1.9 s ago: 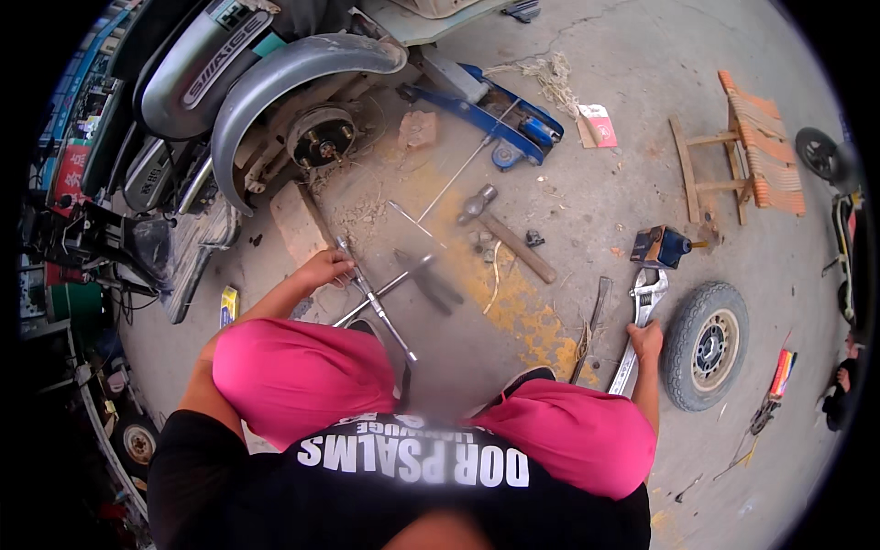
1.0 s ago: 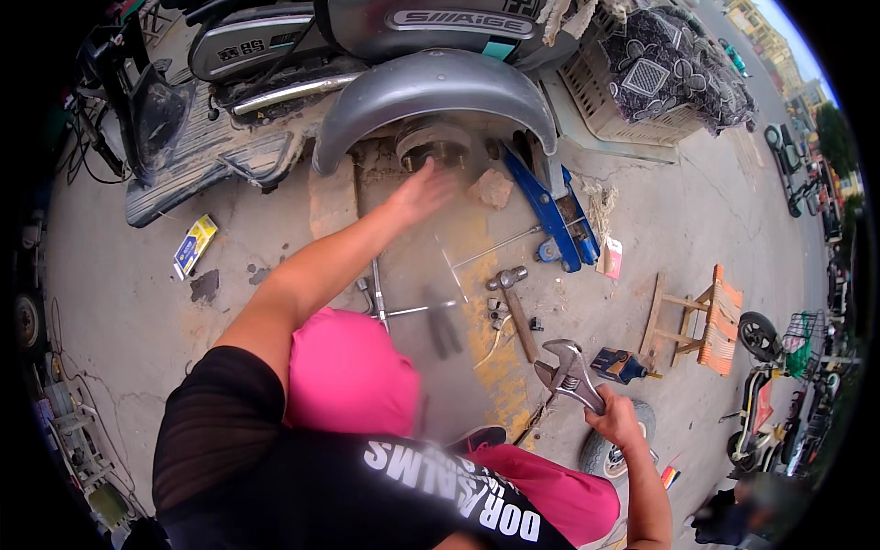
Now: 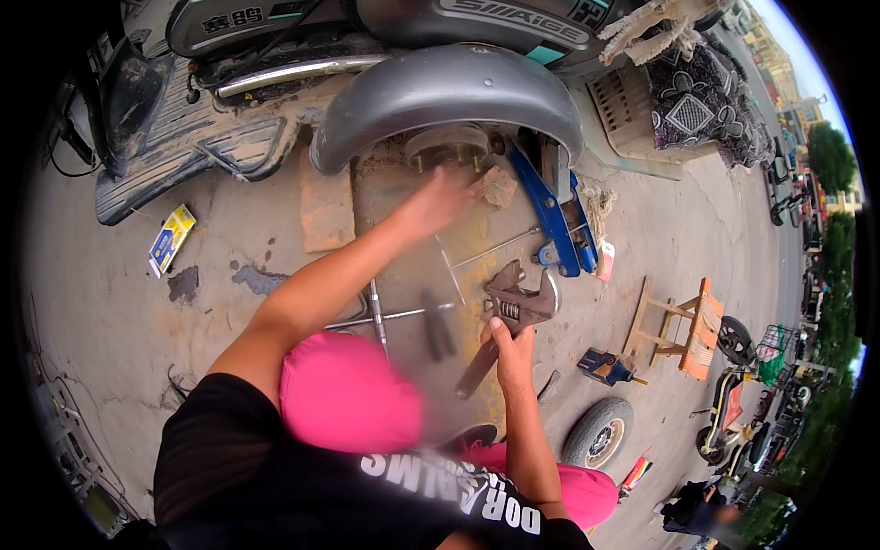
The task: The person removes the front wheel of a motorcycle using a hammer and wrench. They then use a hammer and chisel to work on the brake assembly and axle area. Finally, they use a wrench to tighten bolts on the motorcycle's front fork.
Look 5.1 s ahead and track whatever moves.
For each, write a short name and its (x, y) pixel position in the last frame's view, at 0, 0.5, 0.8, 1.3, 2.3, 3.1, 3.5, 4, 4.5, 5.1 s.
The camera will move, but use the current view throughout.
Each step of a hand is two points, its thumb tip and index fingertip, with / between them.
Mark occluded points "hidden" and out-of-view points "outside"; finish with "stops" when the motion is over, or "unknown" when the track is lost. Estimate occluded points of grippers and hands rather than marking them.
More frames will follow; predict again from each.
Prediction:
large silver adjustable wrench: (500, 330) (414, 272) (375, 249) (373, 231) (381, 230) (387, 232) (396, 273) (410, 283) (411, 301) (407, 317)
left hand: (441, 173)/(465, 186) (387, 337)/(392, 337) (343, 311)/(347, 306) (336, 292)/(332, 294) (344, 295)/(338, 300) (348, 293)/(343, 298) (357, 322)/(351, 330) (372, 330)/(366, 338) (377, 340)/(372, 344) (403, 260)/(397, 255)
right hand: (499, 317)/(499, 312) (453, 223)/(430, 224) (422, 206)/(406, 201) (414, 197)/(396, 196) (430, 197)/(411, 192) (428, 202)/(415, 195) (439, 244)/(423, 240) (455, 258)/(434, 248) (451, 273)/(432, 267) (437, 283)/(425, 284)

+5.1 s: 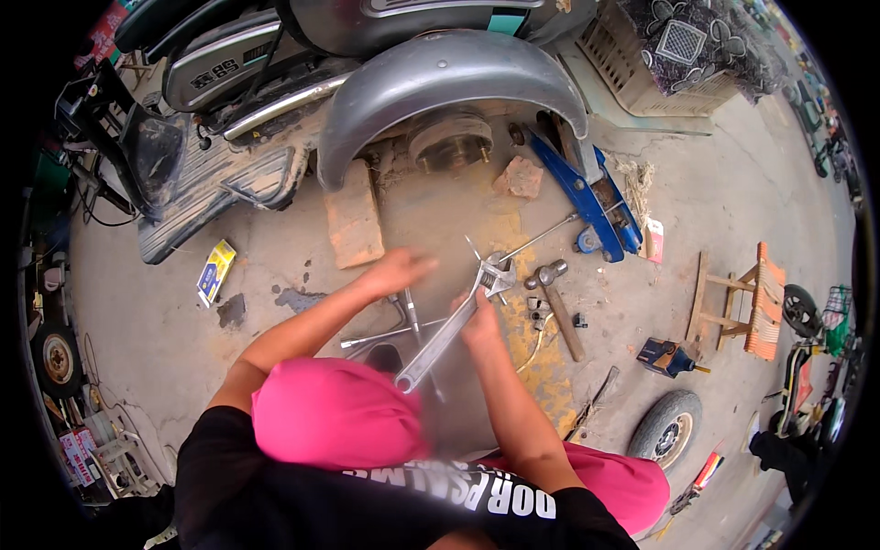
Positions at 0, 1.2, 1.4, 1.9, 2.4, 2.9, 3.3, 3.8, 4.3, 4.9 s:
large silver adjustable wrench: (454, 324) (471, 307) (452, 267) (391, 236) (381, 225) (376, 225) (382, 220) (397, 236) (415, 245) (411, 255)
left hand: (433, 265)/(429, 262) (447, 360)/(453, 357) (430, 341)/(435, 339) (347, 305)/(347, 307) (331, 290)/(325, 296) (328, 289)/(325, 292) (330, 285)/(330, 287) (369, 299)/(360, 311) (403, 307)/(395, 323) (387, 312)/(377, 327)
right hand: (481, 286)/(469, 289) (498, 261)/(476, 272) (482, 228)/(454, 237) (438, 202)/(411, 196) (434, 191)/(410, 183) (441, 190)/(410, 181) (441, 189)/(409, 182) (441, 191)/(414, 187) (436, 203)/(426, 204) (442, 215)/(427, 216)

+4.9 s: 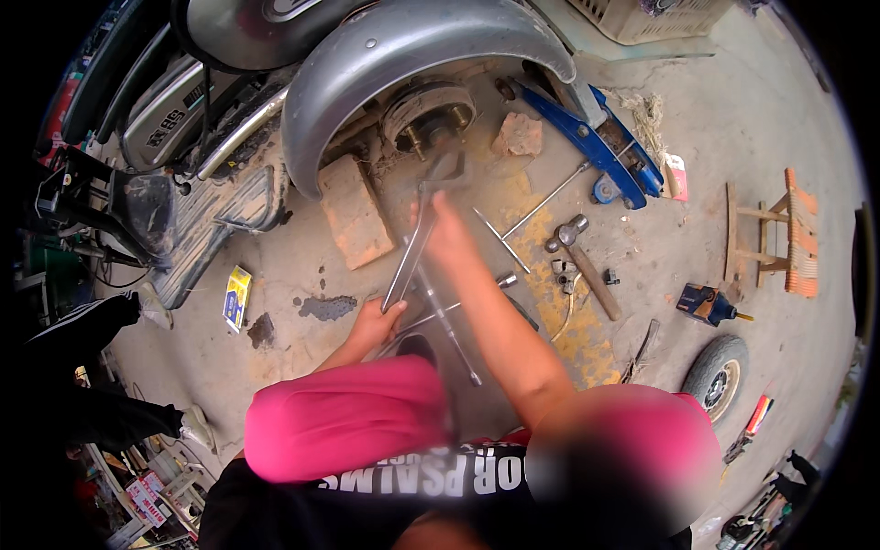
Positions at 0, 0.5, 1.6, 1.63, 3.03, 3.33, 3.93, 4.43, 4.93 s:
large silver adjustable wrench: (415, 241) (387, 236) (370, 231) (370, 229) (361, 215) (361, 215) (361, 213) (359, 219) (365, 223)
left hand: (404, 303)/(397, 320) (368, 307)/(363, 322) (334, 309)/(327, 325) (330, 306)/(322, 323) (310, 294)/(307, 306) (315, 294)/(311, 302) (315, 292)/(311, 302) (316, 297)/(313, 303) (326, 299)/(323, 306)
right hand: (439, 193)/(424, 197) (426, 181)/(397, 178) (432, 175)/(400, 162) (435, 174)/(401, 159) (426, 160)/(392, 150) (426, 160)/(393, 150) (431, 161)/(395, 149) (430, 161)/(394, 150) (435, 162)/(390, 163)

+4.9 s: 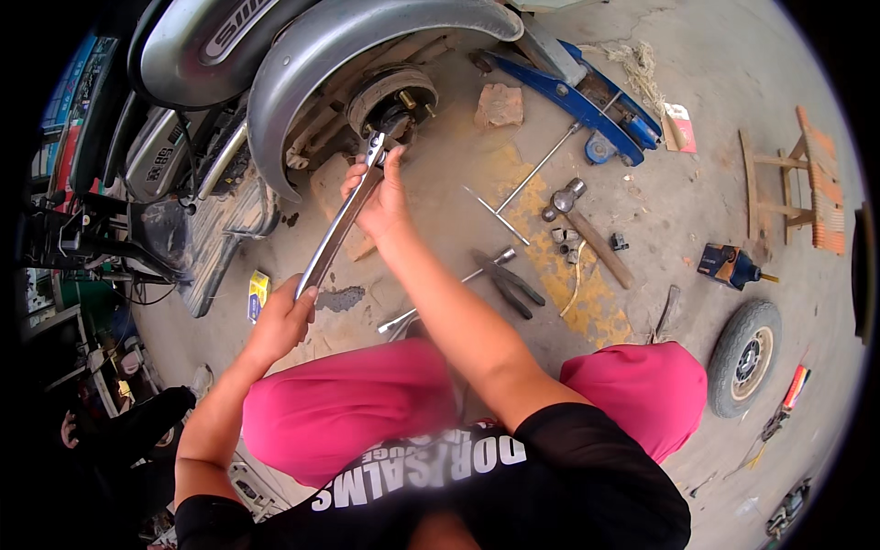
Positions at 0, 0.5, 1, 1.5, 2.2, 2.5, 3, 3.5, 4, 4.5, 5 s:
large silver adjustable wrench: (344, 217) (346, 219) (363, 221) (376, 214) (371, 209) (362, 214) (342, 204) (350, 213) (361, 212) (354, 209) (349, 212)
left hand: (315, 291)/(315, 298) (319, 296)/(321, 300) (354, 298)/(354, 312) (365, 287)/(359, 304) (357, 284)/(357, 298) (343, 287)/(346, 297) (314, 282)/(310, 291) (330, 282)/(328, 290) (341, 280)/(341, 273) (339, 279)/(334, 282) (333, 279)/(326, 289)
right hand: (405, 148)/(363, 157) (399, 154)/(372, 147) (398, 160)/(368, 165) (400, 168)/(374, 182) (397, 111)/(450, 90) (397, 105)/(430, 100) (408, 100)/(427, 109) (402, 104)/(430, 112) (413, 101)/(433, 93) (418, 99)/(436, 99) (409, 98)/(426, 107)

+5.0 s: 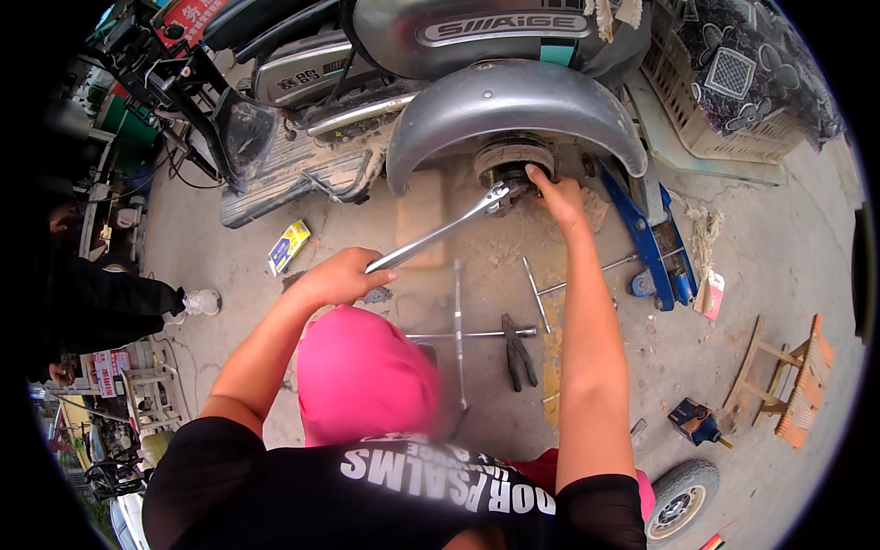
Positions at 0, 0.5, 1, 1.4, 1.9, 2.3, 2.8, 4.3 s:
large silver adjustable wrench: (440, 231) (439, 232) (439, 234) (440, 234) (442, 232) (443, 242) (500, 321) (627, 407)
dark steel chisel: (638, 429) (638, 429) (638, 429) (638, 429) (638, 429) (638, 429) (638, 429) (653, 474)
left hand: (397, 277)/(382, 280) (397, 279)/(384, 279) (396, 278)/(379, 284) (394, 279)/(382, 286) (392, 275)/(379, 285) (389, 296)/(394, 295) (439, 360)/(445, 356) (506, 344)/(509, 339)
right hand: (531, 168)/(535, 181) (532, 167)/(537, 173) (530, 168)/(536, 179) (525, 169)/(540, 179) (524, 166)/(545, 181) (528, 235)/(515, 249) (491, 293)/(492, 303) (639, 470)/(641, 467)

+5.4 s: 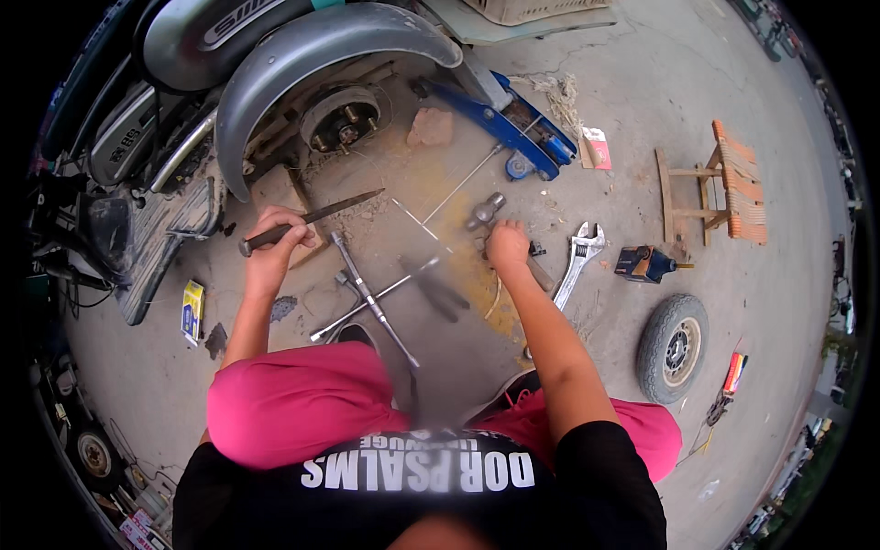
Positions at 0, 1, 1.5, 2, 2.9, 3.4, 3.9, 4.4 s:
ball-peen hammer with wooden handle: (500, 230) (495, 236) (495, 232) (496, 232) (471, 204) (469, 246) (497, 254) (326, 186)
dark steel chisel: (312, 219) (256, 160) (269, 150) (263, 157) (281, 161) (241, 156) (236, 179) (275, 139)
left hand: (302, 227)/(303, 227) (298, 149)/(283, 152) (303, 140)/(283, 145) (294, 148)/(276, 152) (322, 136)/(323, 152) (269, 116)/(284, 153) (264, 143)/(288, 172) (314, 113)/(323, 126)
right hand: (495, 237)/(500, 231) (493, 245)/(505, 234) (493, 245)/(505, 234) (496, 247)/(506, 234) (464, 207)/(476, 211) (463, 255)/(474, 254) (487, 256)/(498, 257) (373, 236)/(391, 174)

